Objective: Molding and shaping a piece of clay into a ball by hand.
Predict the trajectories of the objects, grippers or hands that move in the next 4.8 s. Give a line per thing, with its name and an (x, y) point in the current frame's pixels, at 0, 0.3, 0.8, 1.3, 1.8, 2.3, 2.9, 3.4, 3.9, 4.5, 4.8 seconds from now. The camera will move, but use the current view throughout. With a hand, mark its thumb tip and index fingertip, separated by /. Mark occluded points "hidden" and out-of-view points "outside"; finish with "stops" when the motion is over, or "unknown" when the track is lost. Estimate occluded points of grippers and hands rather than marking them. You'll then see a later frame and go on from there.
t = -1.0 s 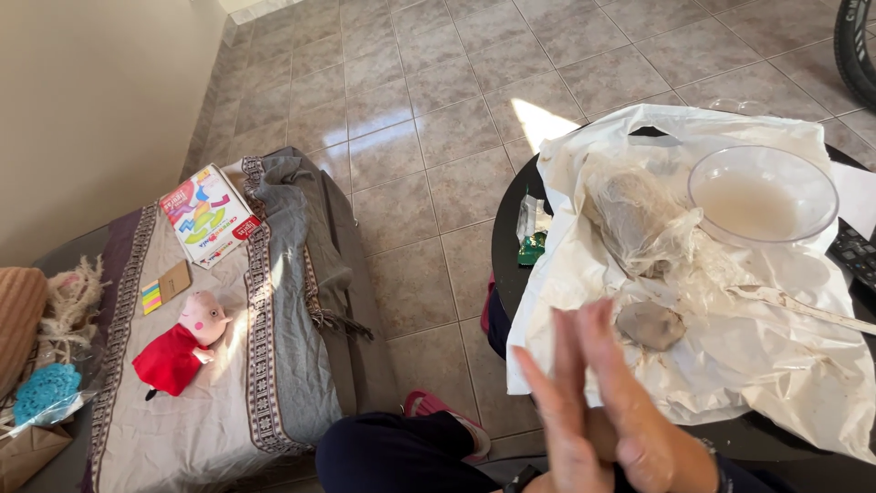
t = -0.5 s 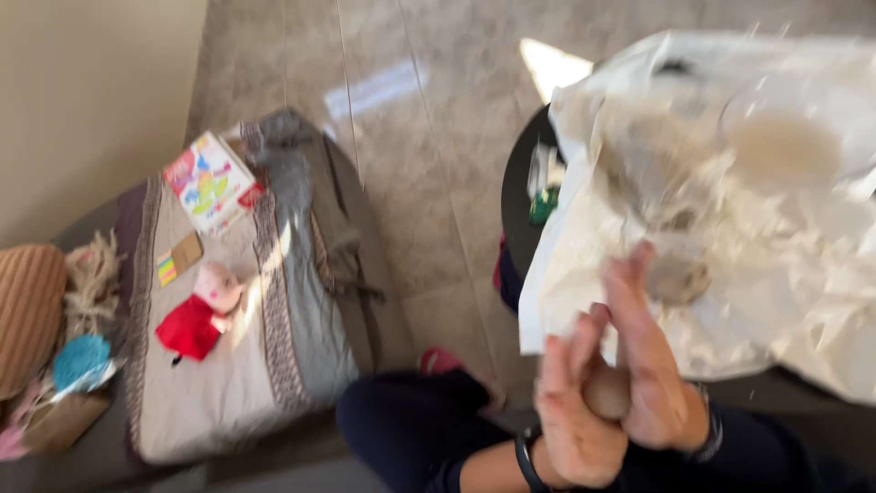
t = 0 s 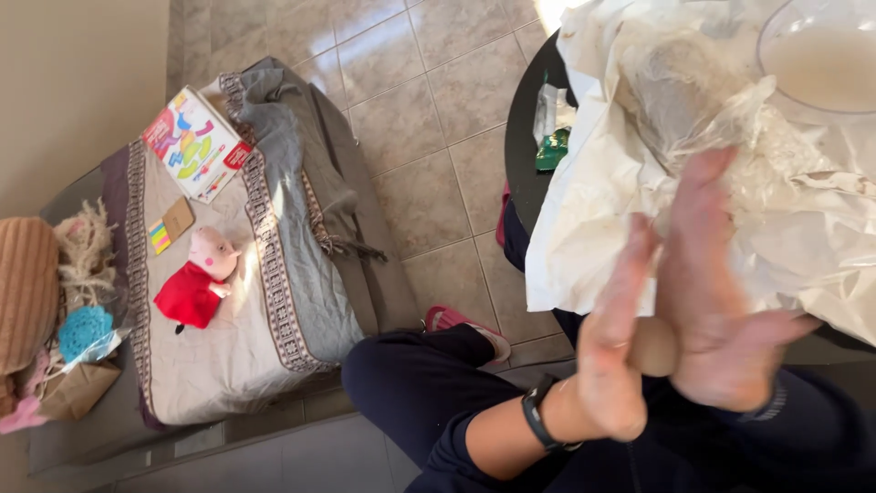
small grey clay ball: (653, 346) (608, 320) (684, 227) (580, 267) (633, 270) (703, 275) hidden hidden (687, 294) (625, 295) (624, 309)
left hand: (604, 350)/(635, 247) (486, 337)/(499, 250) (558, 241)/(616, 208) (550, 225)/(576, 230) (653, 364)/(698, 284) (597, 245)/(645, 213) (515, 261)/(558, 309) (655, 337)/(685, 267) (540, 289)/(588, 254) (583, 240)/(604, 267) (599, 242)/(602, 291)
right hand: (870, 271)/(708, 174) (608, 272)/(559, 246) (730, 204)/(728, 267) (812, 268)/(721, 278) (696, 217)/(648, 229) (817, 210)/(680, 224) (648, 225)/(583, 229) (663, 217)/(627, 237) (682, 209)/(703, 283) (795, 282)/(689, 302) (783, 249)/(702, 298)

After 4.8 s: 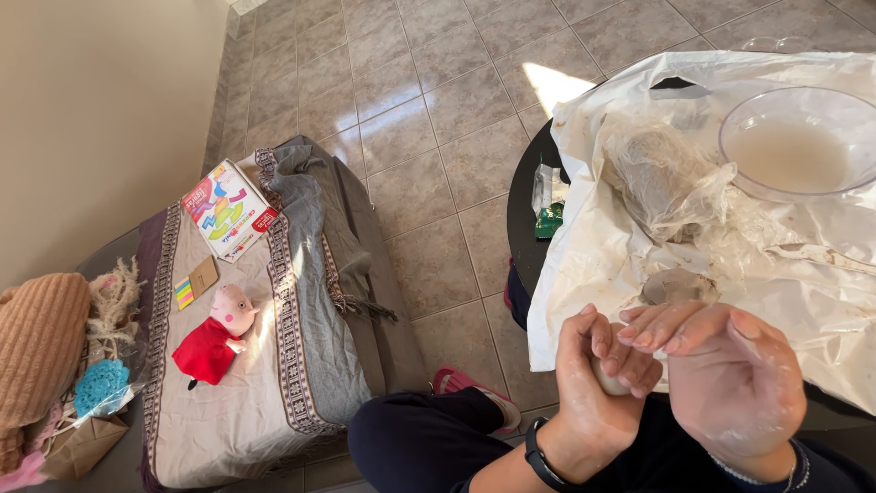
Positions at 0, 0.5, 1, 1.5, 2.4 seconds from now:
small grey clay ball: (615, 374) (580, 344) (658, 359) (674, 340) (600, 364)
left hand: (589, 307)/(593, 355) (542, 336)/(594, 327) (504, 344)/(553, 319) (581, 311)/(630, 289) (576, 305)/(590, 342)
right hand: (753, 320)/(683, 365) (638, 296)/(572, 291) (655, 287)/(667, 338) (710, 279)/(688, 325) (764, 309)/(691, 324)

